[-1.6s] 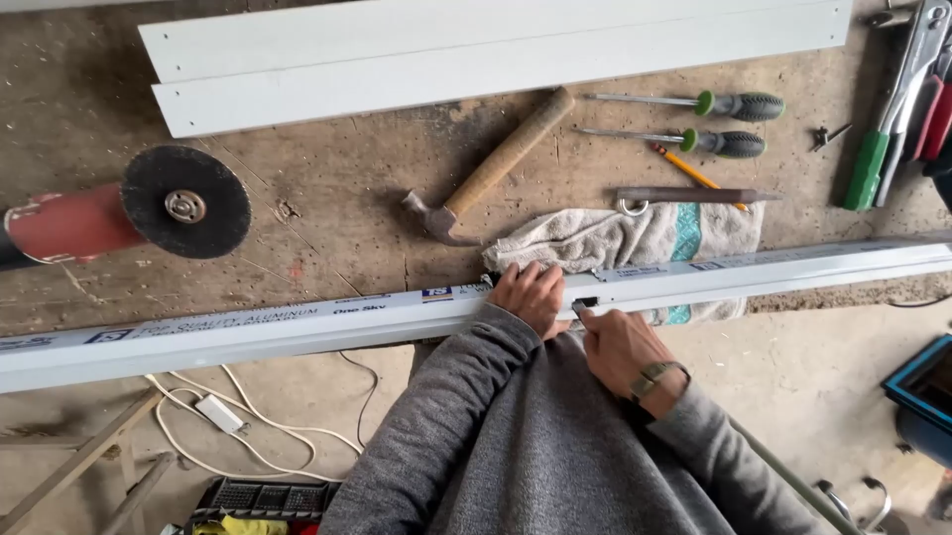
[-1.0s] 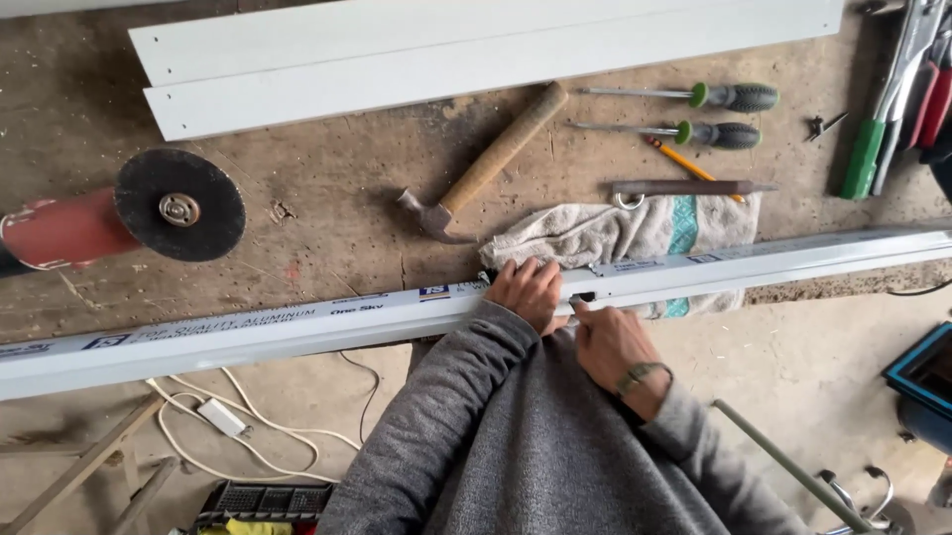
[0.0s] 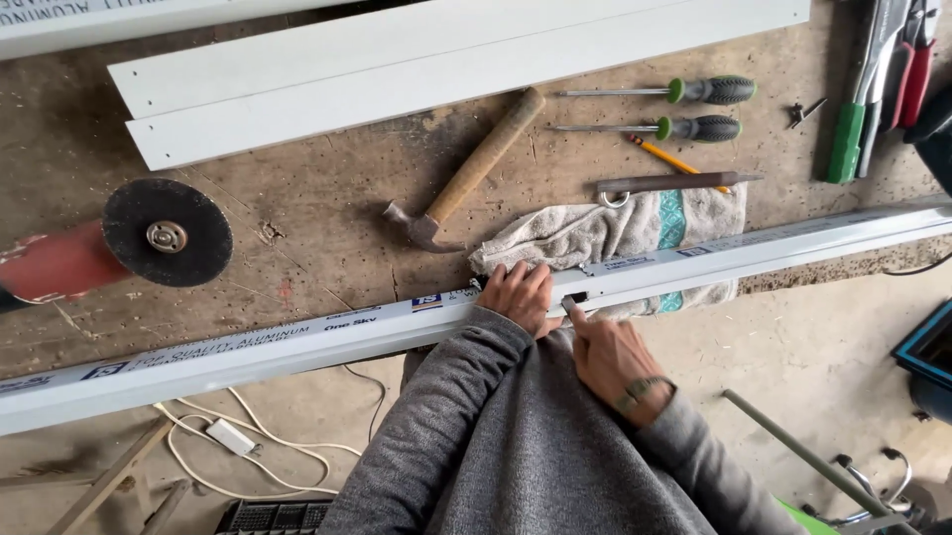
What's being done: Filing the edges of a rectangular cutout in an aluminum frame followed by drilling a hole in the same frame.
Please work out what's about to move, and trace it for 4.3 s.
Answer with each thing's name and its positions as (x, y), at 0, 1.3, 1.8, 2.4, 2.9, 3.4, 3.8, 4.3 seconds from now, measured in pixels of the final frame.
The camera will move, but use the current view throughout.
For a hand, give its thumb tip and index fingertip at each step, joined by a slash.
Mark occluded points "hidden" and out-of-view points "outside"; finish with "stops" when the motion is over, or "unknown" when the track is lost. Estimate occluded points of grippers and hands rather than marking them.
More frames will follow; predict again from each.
flat metal hand file: (573, 309) (575, 300) (574, 301) (574, 304) (600, 317) (580, 306) (581, 308) (587, 309)
right hand: (577, 341)/(564, 332) (590, 322)/(574, 313) (586, 323)/(564, 315) (590, 329)/(564, 321) (628, 358)/(608, 346) (594, 324)/(576, 321) (590, 324)/(586, 326) (612, 324)/(591, 305)

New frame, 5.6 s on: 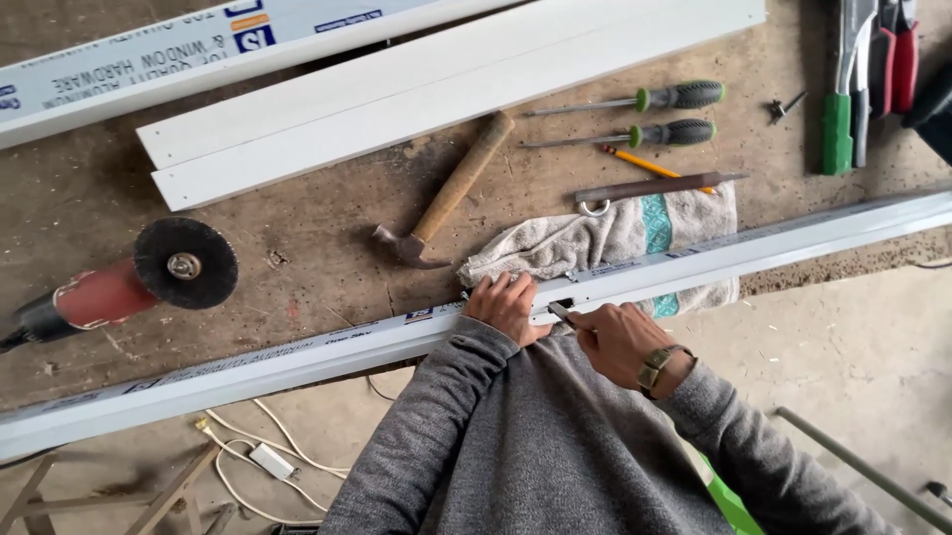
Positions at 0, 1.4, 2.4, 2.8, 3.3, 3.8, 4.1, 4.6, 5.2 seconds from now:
right hand: (583, 329)/(571, 314) (570, 338)/(559, 332) (580, 345)/(569, 332) (573, 341)/(559, 342) (579, 342)/(565, 338) (600, 341)/(584, 327) (576, 346)/(568, 357) (575, 346)/(561, 345) (577, 339)/(556, 314)

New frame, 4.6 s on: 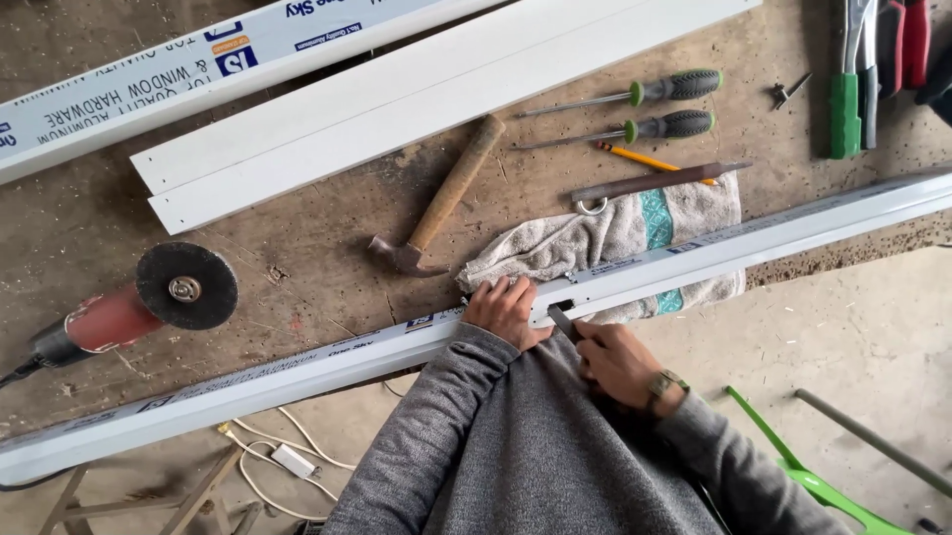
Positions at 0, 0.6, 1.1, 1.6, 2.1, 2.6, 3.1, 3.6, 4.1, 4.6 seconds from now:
flat metal hand file: (564, 322) (560, 315) (557, 314) (562, 320) (561, 320) (561, 322) (587, 317) (565, 319) (562, 313) (563, 311)
right hand: (578, 349)/(564, 347) (580, 341)/(558, 316) (563, 341)/(550, 318) (571, 349)/(553, 320) (586, 350)/(567, 330) (584, 355)/(563, 327) (625, 353)/(596, 325) (586, 347)/(567, 324) (587, 333)/(566, 311) (575, 333)/(558, 312)

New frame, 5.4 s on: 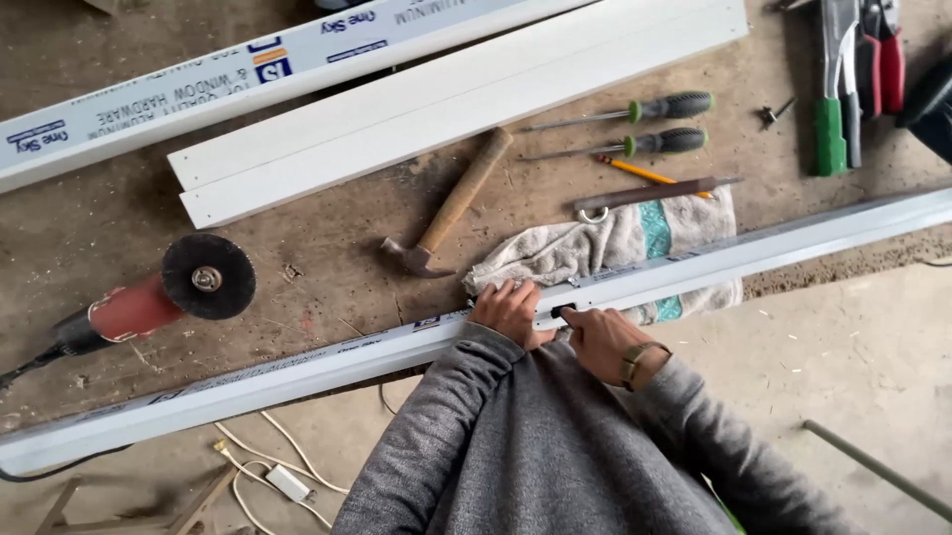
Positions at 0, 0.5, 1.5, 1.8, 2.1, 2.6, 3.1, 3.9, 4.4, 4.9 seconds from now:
flat metal hand file: (565, 312) (608, 318) (588, 310) (583, 310) (593, 311) (577, 313) (577, 308) (599, 315) (593, 315) (581, 306)
long white aluminum frame with cutout: (457, 331) (453, 335) (465, 331) (471, 321) (471, 319) (476, 306) (481, 302) (484, 304) (484, 303) (486, 296)
left hand: (555, 330)/(535, 294) (555, 326)/(534, 294) (556, 325)/(536, 296) (559, 316)/(539, 291) (558, 318)/(536, 287) (564, 311)/(541, 288) (569, 314)/(545, 284) (563, 321)/(540, 289) (564, 320)/(541, 289) (573, 326)/(538, 281)
right hand: (577, 330)/(559, 310) (642, 353)/(612, 321) (608, 308)/(591, 308) (597, 301)/(580, 306) (617, 306)/(594, 308) (598, 313)/(582, 313) (592, 310)/(587, 307) (622, 319)/(610, 312) (611, 318)/(600, 314) (593, 306)/(586, 305)

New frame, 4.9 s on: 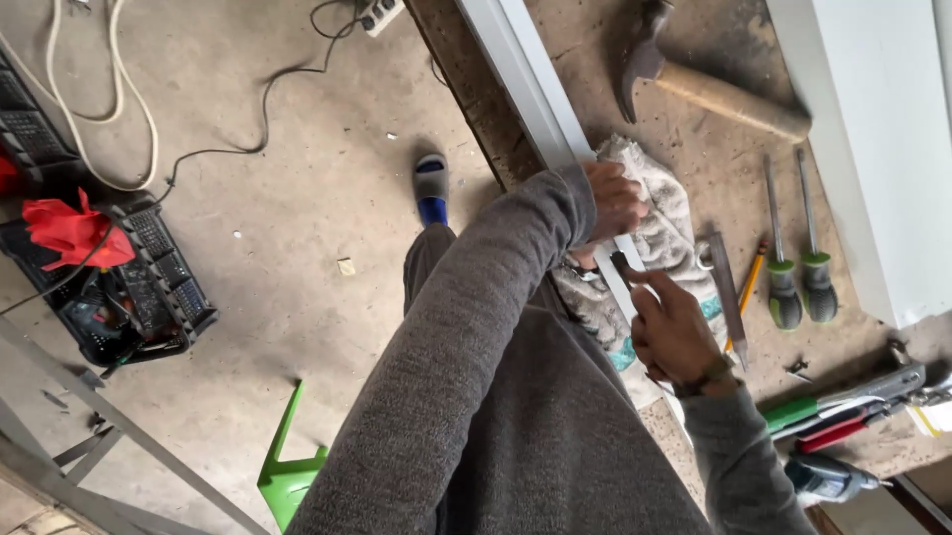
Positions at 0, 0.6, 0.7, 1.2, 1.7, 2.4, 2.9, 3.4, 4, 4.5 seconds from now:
flat metal hand file: (626, 275) (626, 276) (634, 298) (621, 271) (618, 269) (620, 272) (639, 299) (627, 282) (627, 285) (629, 292)
long white aluminum frame with cutout: (573, 163) (560, 160) (561, 160) (560, 157) (552, 161) (550, 157) (552, 156) stops
left hand: (574, 273)/(612, 219) (579, 252)/(595, 220) (578, 260)/(599, 227) (580, 257)/(601, 220) (579, 224)/(594, 224) (583, 226)/(596, 223) (575, 258)/(598, 224) (582, 235)/(594, 229) (585, 245)/(595, 228) (611, 231)/(614, 225)
right hand: (641, 288)/(623, 279) (648, 293)/(626, 288) (662, 314)/(638, 307) (635, 291)/(617, 282) (635, 289)/(613, 281) (631, 288)/(608, 276) (674, 327)/(640, 314) (647, 301)/(621, 293) (648, 309)/(622, 297) (649, 319)/(627, 305)

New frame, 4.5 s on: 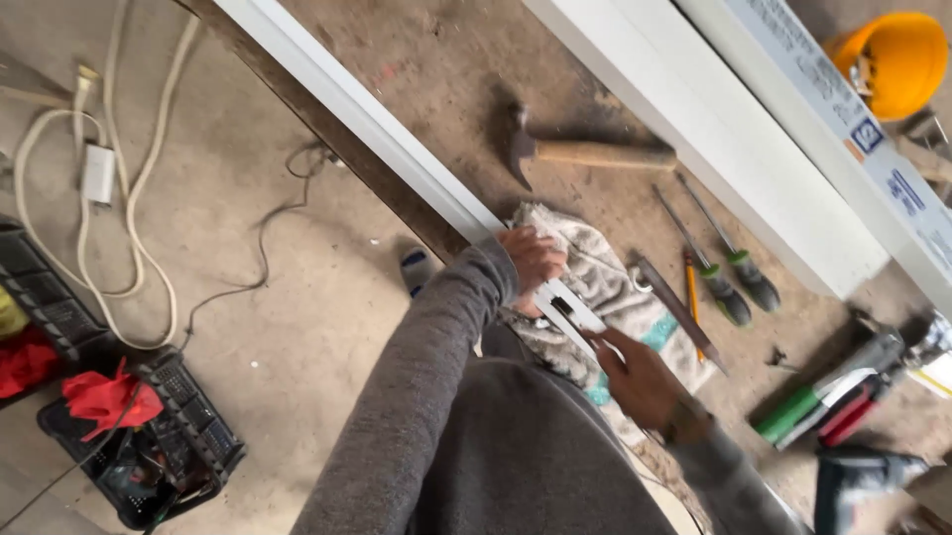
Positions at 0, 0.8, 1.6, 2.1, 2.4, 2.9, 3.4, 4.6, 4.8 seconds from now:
flat metal hand file: (580, 328) (565, 308) (565, 308) (634, 343) (604, 331) (564, 309) (577, 321) (567, 309) (583, 321)
left hand: (552, 280)/(552, 274) (534, 303)/(540, 273) (534, 301)/(538, 273) (536, 309)/(549, 275) (531, 307)/(541, 275) (526, 297)/(535, 270) (531, 309)/(541, 277) stops
right hand: (601, 348)/(584, 340) (576, 313)/(560, 312) (582, 320)/(567, 317) (668, 353)/(638, 339) (640, 357)/(612, 340) (585, 327)/(565, 319) (605, 341)/(587, 337) (590, 315)/(579, 313) (618, 332)/(603, 331)

